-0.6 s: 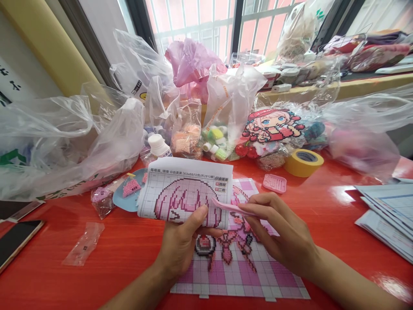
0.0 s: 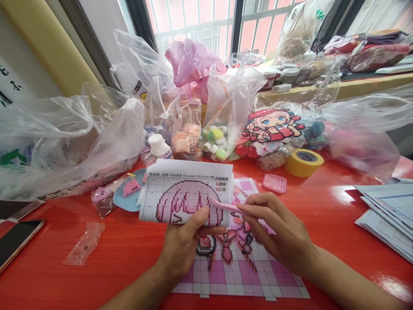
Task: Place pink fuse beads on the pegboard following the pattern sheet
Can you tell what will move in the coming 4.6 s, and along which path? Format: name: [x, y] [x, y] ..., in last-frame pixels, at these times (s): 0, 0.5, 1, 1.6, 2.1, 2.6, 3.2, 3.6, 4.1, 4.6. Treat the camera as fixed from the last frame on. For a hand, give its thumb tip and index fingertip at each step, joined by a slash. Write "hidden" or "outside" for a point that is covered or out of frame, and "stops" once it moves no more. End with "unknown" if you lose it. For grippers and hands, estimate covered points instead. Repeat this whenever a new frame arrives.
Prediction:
folded paper pattern sheet: [187, 194] [185, 195] [171, 188] [172, 188] [173, 188] [172, 187] [172, 187] [174, 187] [180, 166] [180, 160]
pink tweezers: [235, 208] [232, 208] [297, 170] [293, 179] [293, 180] [293, 180] [292, 180] [271, 189] [251, 183] [245, 184]
left hand: [213, 206]/[200, 188] [207, 202]/[199, 200] [197, 194]/[187, 194] [197, 194]/[190, 197] [196, 194]/[190, 196] [196, 194]/[188, 199] [196, 194]/[188, 196] [197, 194]/[191, 197] [199, 175]/[198, 186] [195, 166]/[197, 174]
right hand: [250, 216]/[237, 208] [250, 216]/[237, 207] [288, 169]/[296, 169] [284, 176]/[296, 181] [283, 177]/[293, 182] [282, 178]/[292, 183] [283, 178]/[294, 182] [264, 187]/[273, 188] [246, 185]/[251, 185] [244, 182]/[250, 185]

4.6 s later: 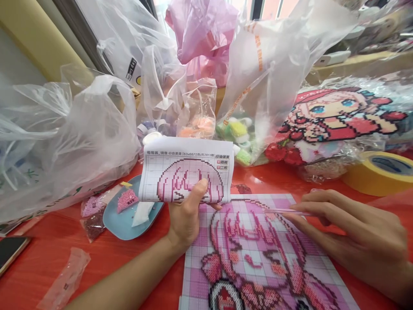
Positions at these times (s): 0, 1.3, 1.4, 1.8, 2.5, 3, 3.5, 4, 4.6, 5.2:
pink tweezers: [290, 212] [292, 216] [292, 216] [292, 213] [294, 211] [292, 212] [291, 212] [315, 182] [328, 185] [287, 186]
small pink bead tray: [321, 197] [321, 197] [321, 197] [321, 197] [321, 197] [321, 197] [321, 197] [321, 197] [324, 196] [281, 195]
left hand: [209, 180]/[213, 195] [212, 177]/[209, 187] [212, 177]/[210, 186] [212, 178]/[210, 189] [214, 179]/[211, 187] [217, 178]/[213, 185] [217, 178]/[212, 181] [217, 177]/[211, 181] stops
right hand: [291, 211]/[297, 212] [293, 220]/[295, 214] [293, 219]/[295, 214] [292, 215]/[298, 212] [286, 208]/[299, 210] [284, 211]/[297, 211] [285, 210]/[295, 210] [321, 188]/[320, 183] [308, 199]/[322, 184] [278, 204]/[280, 186]

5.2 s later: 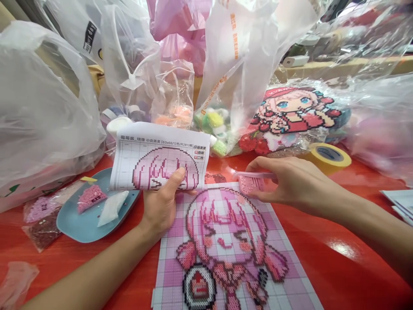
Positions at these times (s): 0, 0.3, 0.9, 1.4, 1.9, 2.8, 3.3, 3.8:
folded paper pattern sheet: [161, 158] [161, 158] [170, 158] stops
pink tweezers: [256, 175] [266, 166] [275, 187] [272, 188] [271, 188] [263, 200] [258, 201] [257, 201]
left hand: [190, 169]/[183, 171] [190, 171]/[183, 172] [198, 173]/[193, 182] [197, 172]/[192, 179] [198, 172]/[193, 177] stops
right hand: [248, 192]/[250, 175] [262, 173]/[264, 170] [273, 189]/[276, 189] [273, 190]/[274, 189] [272, 189]/[273, 188] [266, 200]/[268, 201] [259, 202]/[262, 202] [259, 202]/[261, 201]

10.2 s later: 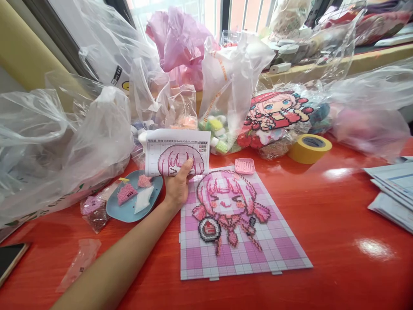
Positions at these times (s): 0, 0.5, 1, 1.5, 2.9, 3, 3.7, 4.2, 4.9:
pink tweezers: hidden hidden hidden [263, 160] [263, 160] [257, 167] [249, 175] [249, 175] [245, 167]
left hand: [197, 160]/[184, 156] [198, 160]/[184, 153] [195, 158]/[182, 152] stops

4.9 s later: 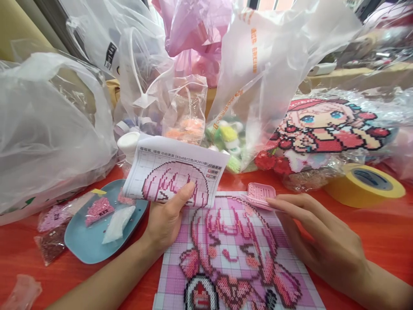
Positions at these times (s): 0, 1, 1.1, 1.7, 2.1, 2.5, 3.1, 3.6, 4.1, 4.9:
folded paper pattern sheet: [176, 172] [194, 187] [195, 188] [194, 185] [194, 185] [192, 184] [175, 176] stops
pink tweezers: [263, 201] [254, 208] [253, 207] [251, 206] [250, 207] [259, 205] [286, 198] [285, 206] [291, 200] [288, 200]
left hand: [195, 180]/[178, 161] [219, 201]/[205, 170] [221, 206]/[208, 173] [217, 202]/[207, 179] [214, 198]/[200, 174] [210, 195]/[196, 171] [195, 185]/[180, 166] [194, 184]/[179, 165] [197, 185]/[178, 164] [198, 187]/[183, 166]
right hand: [283, 217]/[267, 202] [289, 233]/[275, 217] [289, 234]/[272, 217] [288, 234]/[270, 218] [288, 235]/[268, 218] [290, 227]/[275, 211] [288, 202]/[286, 198] [282, 209]/[286, 206] [278, 200]/[289, 197] [278, 201]/[286, 201]

